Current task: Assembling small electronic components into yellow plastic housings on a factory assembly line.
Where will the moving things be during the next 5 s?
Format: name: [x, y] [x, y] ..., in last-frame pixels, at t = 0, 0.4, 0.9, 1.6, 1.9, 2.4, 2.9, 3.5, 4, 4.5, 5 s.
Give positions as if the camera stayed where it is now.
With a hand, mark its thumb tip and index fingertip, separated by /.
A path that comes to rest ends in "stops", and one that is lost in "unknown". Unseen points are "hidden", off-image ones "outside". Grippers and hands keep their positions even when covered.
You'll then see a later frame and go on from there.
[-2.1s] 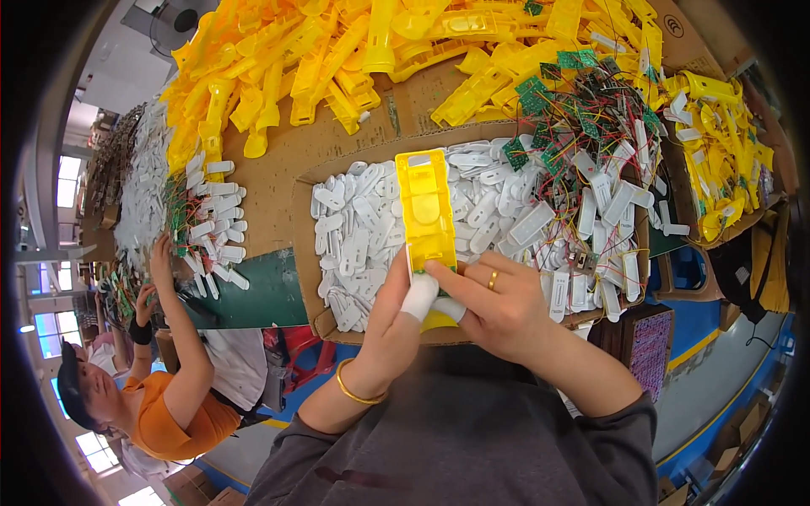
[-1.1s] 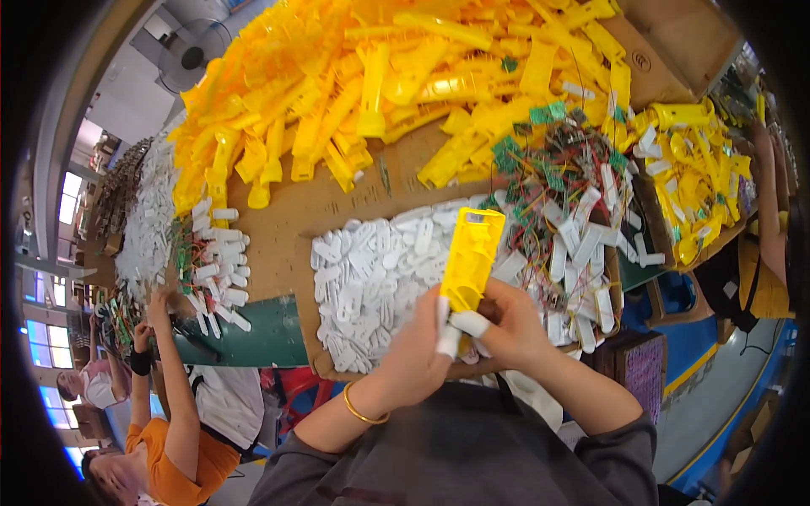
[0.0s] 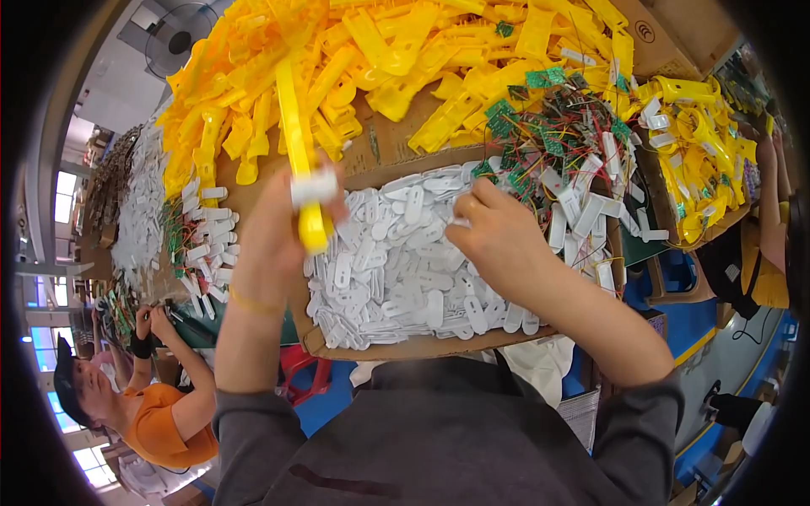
yellow plastic housing: [299, 152] [350, 279] [394, 278] [375, 292] [337, 285] [326, 280] [344, 275] [380, 263] [400, 257] [449, 261] [512, 211]
small white plastic cover: hidden [405, 318] [416, 317] [389, 324] [358, 317] [350, 303] [361, 288] [371, 293] [384, 284] [414, 310] [467, 264]
green circuit board with wires: hidden hidden hidden [487, 165] [451, 225] [407, 291] [415, 291] [400, 305] [418, 308] [426, 317] [484, 277]
left hand: [329, 172]/[333, 160] [345, 304]/[372, 272] [389, 290]/[415, 272] [423, 340]/[408, 297] [393, 328]/[379, 290] [391, 309]/[367, 278] [393, 293]/[374, 278] [353, 276]/[409, 263] [395, 291]/[411, 266] [427, 328]/[422, 270] [470, 323]/[446, 241]
right hand: [477, 243]/[467, 236] [417, 324]/[415, 314] [421, 306]/[417, 303] [504, 187]/[476, 178] [458, 233]/[447, 218] [428, 299]/[407, 269] [439, 302]/[417, 268] [420, 317]/[413, 296] [428, 322]/[414, 301] [436, 322]/[427, 294] [493, 268]/[485, 228]

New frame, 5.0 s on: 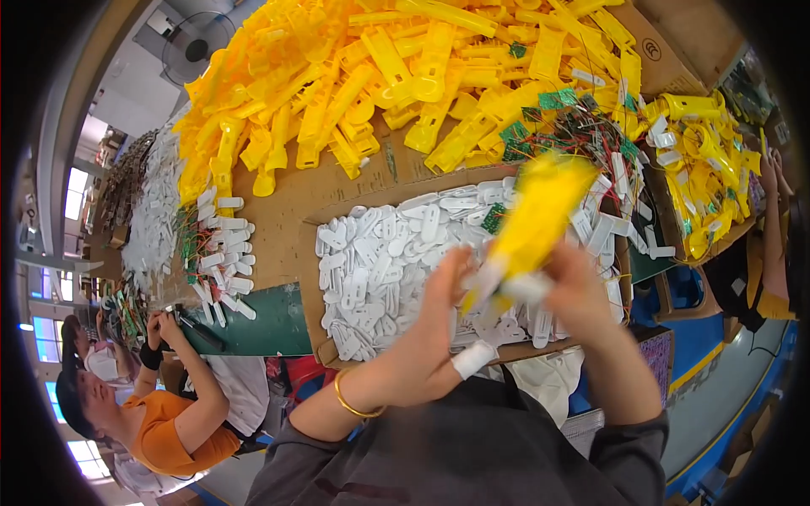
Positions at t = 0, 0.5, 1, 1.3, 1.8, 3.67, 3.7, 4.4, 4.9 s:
yellow plastic housing: [342, 104] [326, 92] [300, 124] [366, 293] [407, 297] [373, 301] [380, 299] [420, 291] [464, 288]
small white plastic cover: hidden hidden hidden hidden [431, 327] [370, 317] [371, 314] [405, 311] [429, 329]
left hand: [487, 337]/[467, 258] [343, 125]/[331, 114] [306, 142]/[297, 110] [346, 287]/[380, 269] [392, 291]/[425, 275] [386, 309]/[403, 283] [375, 301]/[408, 282] [414, 316]/[430, 289] [443, 351]/[442, 290]
right hand: [510, 285]/[504, 246] [621, 253]/[612, 216] [511, 289]/[493, 270] [455, 277]/[454, 271] [441, 331]/[439, 326] [444, 350]/[439, 313] [443, 353]/[440, 317] [458, 339]/[431, 317] [452, 349]/[441, 326]

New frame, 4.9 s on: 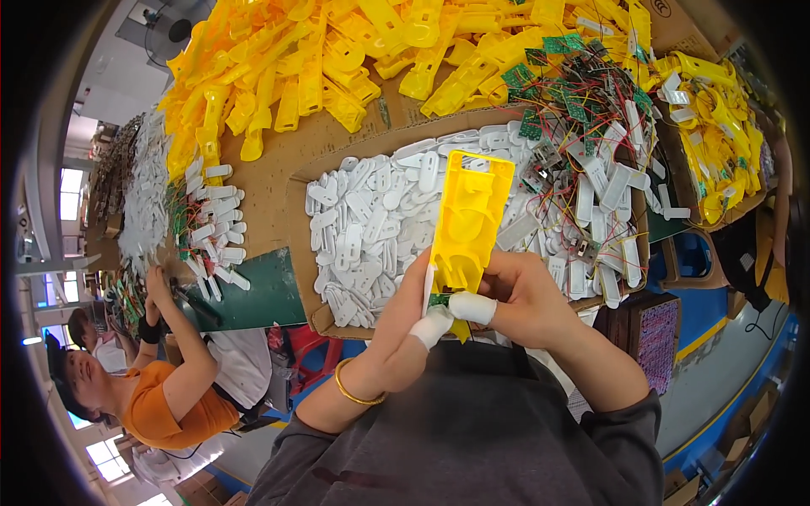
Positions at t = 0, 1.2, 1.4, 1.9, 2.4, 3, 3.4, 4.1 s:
yellow plastic housing: [424, 20] [423, 2] [418, 37] [365, 257] [412, 260] [392, 270] [263, 300] [341, 251]
small white plastic cover: hidden hidden hidden [423, 293] [435, 296] [408, 314] [348, 327] [380, 283]
green circuit board with wires: hidden hidden hidden hidden hidden [533, 123] [411, 294] [421, 273]
left hand: [444, 313]/[441, 244] [444, 30]/[411, 21] [408, 47]/[425, 50] [365, 273]/[402, 251] [415, 307]/[434, 260] [446, 331]/[430, 282] [395, 311]/[336, 273] [419, 284]/[387, 243]
right hand: [455, 311]/[441, 285] [522, 262]/[509, 244] [501, 233]/[485, 223] [429, 278]/[426, 279] [438, 287]/[444, 284] [574, 161]/[553, 144] [468, 292]/[396, 259] [453, 287]/[434, 265]

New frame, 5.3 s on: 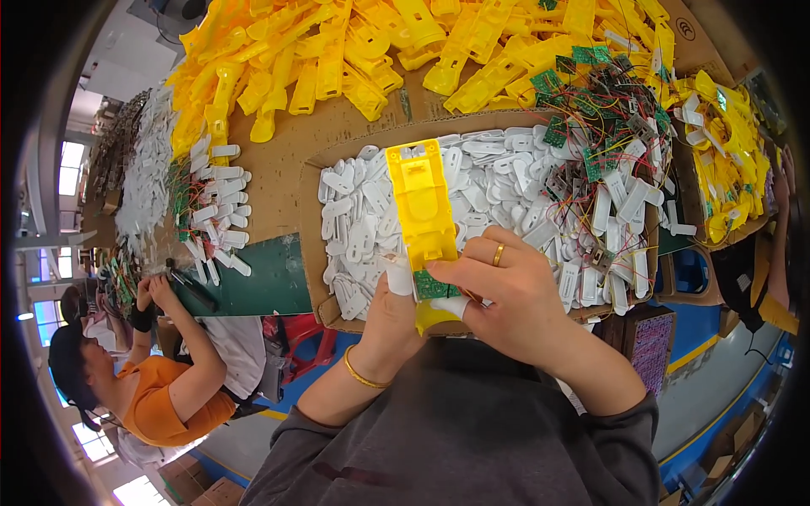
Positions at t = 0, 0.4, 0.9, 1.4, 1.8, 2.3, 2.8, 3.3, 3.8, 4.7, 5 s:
yellow plastic housing: [425, 234] [444, 234] [450, 233] [460, 237] [460, 232] [489, 231] [487, 225] [502, 190] hidden hidden hidden
yellow plastic housing: [332, 61] [332, 61] [332, 61] [332, 61] [332, 61] [332, 61] [332, 61] [332, 61] [337, 48] [351, 247] [428, 266]
small white plastic cover: [410, 278] [422, 261] [423, 274] [434, 277] [438, 266] [453, 271] [453, 262] [465, 213] hidden hidden hidden
green circuit board with wires: [435, 286] [444, 284] [444, 289] [455, 295] [454, 285] [474, 290] [465, 269] [486, 243] hidden hidden hidden
left hand: [399, 257]/[439, 229] [423, 262]/[446, 225] [411, 258]/[450, 226] [420, 251]/[454, 231] [434, 256]/[445, 222] [461, 295]/[474, 239] [460, 280]/[459, 233] [444, 209]/[471, 188] [329, 82]/[322, 69] [338, 226]/[368, 201] [416, 238]/[441, 217]
right hand: [462, 292]/[441, 267] [467, 292]/[453, 272] [469, 300]/[462, 273] [483, 307]/[468, 280] [494, 307]/[471, 271] [504, 275]/[521, 210] [471, 269]/[462, 250] [510, 245]/[495, 209] [686, 200]/[662, 166] [479, 245]/[465, 238] [453, 307]/[450, 299]

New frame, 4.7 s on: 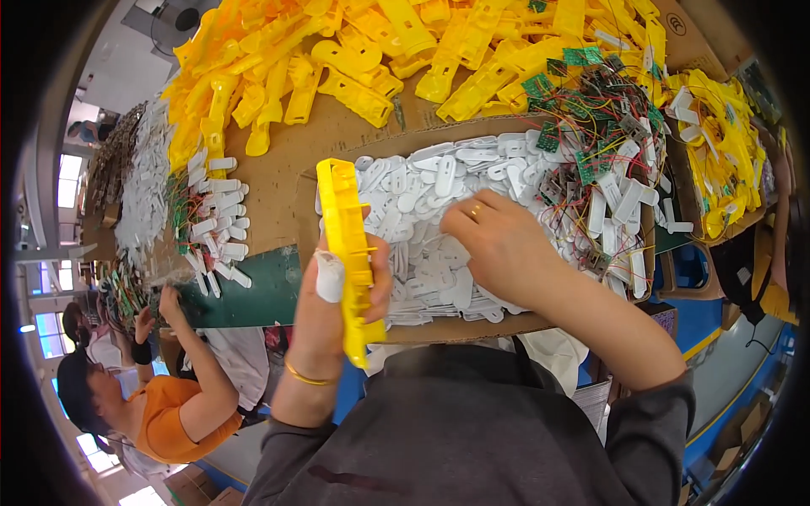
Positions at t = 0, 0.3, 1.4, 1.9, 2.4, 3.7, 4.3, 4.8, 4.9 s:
yellow plastic housing: [347, 259] [423, 277] [437, 301] [342, 281] [366, 274] [425, 243] [426, 243] [479, 241] [485, 242]
small white plastic cover: hidden [446, 309] [439, 332] [390, 324] [399, 297] [411, 280] [409, 270] [442, 288] [448, 289]
green circuit board with wires: hidden hidden [543, 82] [438, 299] [445, 271] [436, 291] [443, 291] [454, 298] [457, 297]
left hand: [333, 239]/[362, 212] [411, 249]/[436, 225] [470, 350]/[456, 282] [430, 323]/[375, 258] [432, 293]/[384, 250] [386, 260]/[448, 251] [410, 265]/[438, 242] [458, 311]/[453, 248] [455, 305]/[451, 255]
right hand: [474, 251]/[460, 245] [450, 315]/[447, 307] [551, 148]/[547, 137] [448, 318]/[420, 280] [476, 293]/[451, 239] [463, 302]/[448, 275] [461, 301]/[444, 277] [466, 310]/[456, 274] [465, 300]/[455, 270]

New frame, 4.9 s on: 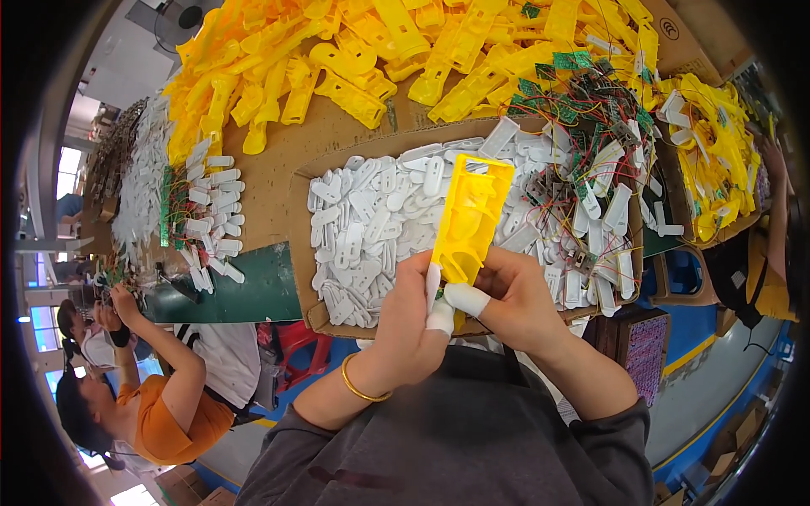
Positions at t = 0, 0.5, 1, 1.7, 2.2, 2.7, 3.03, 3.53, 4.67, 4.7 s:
yellow plastic housing: [466, 238] [457, 220] hidden hidden hidden hidden hidden hidden hidden hidden
yellow plastic housing: [299, 92] [299, 92] [299, 92] [269, 173] [366, 254] [426, 267] [390, 275] [336, 278] [350, 261] [350, 260]
small white plastic cover: [433, 285] [430, 256] hidden hidden hidden hidden hidden hidden hidden hidden
small white plastic cover: hidden hidden hidden hidden hidden [435, 306] [403, 300] [360, 316] [390, 301] [391, 299]
green circuit board with wires: [442, 293] [440, 268] hidden hidden hidden hidden hidden hidden hidden hidden
green circuit board with wires: hidden hidden hidden hidden hidden hidden hidden [500, 116] [455, 265] [455, 264]
left hand: [439, 300]/[436, 252] [440, 279]/[434, 232] [325, 136]/[331, 110] [285, 221]/[282, 174] [355, 254]/[393, 255] [426, 268]/[446, 260] [443, 322]/[425, 277] [414, 325]/[389, 281] [434, 301]/[400, 252] [434, 298]/[399, 250]
right hand: [449, 296]/[440, 267] [446, 267]/[437, 241] [730, 136]/[722, 112] [468, 232]/[464, 228] [442, 262]/[452, 263] [442, 301]/[448, 304] [550, 134]/[534, 118] [542, 119]/[528, 97] [464, 285]/[456, 250] [465, 282]/[457, 248]

